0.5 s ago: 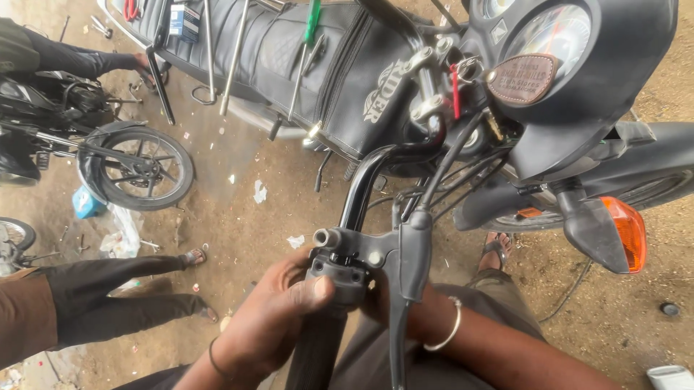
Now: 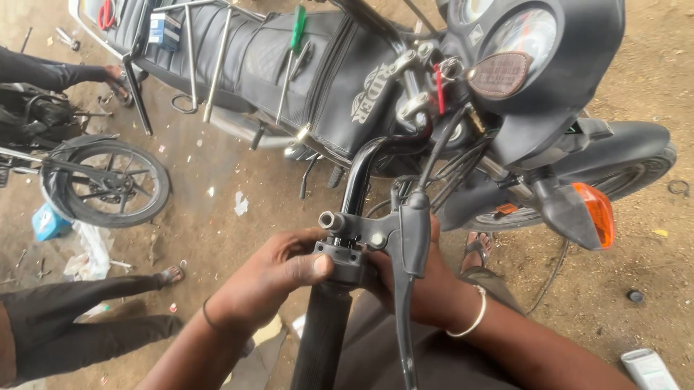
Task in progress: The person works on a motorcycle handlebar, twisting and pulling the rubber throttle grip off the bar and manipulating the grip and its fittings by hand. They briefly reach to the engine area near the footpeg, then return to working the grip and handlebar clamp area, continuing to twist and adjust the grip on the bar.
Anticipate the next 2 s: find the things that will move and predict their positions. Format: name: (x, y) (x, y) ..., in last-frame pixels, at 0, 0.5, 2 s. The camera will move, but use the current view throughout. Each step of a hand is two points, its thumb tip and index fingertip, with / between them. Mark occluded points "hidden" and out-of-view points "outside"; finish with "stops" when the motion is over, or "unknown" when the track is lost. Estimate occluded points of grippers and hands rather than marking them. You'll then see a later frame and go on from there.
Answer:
left hand: (323, 262)/(350, 244) (343, 293)/(324, 239) (350, 275)/(331, 230)
right hand: (357, 273)/(348, 251) (355, 283)/(343, 253) (367, 279)/(366, 254)

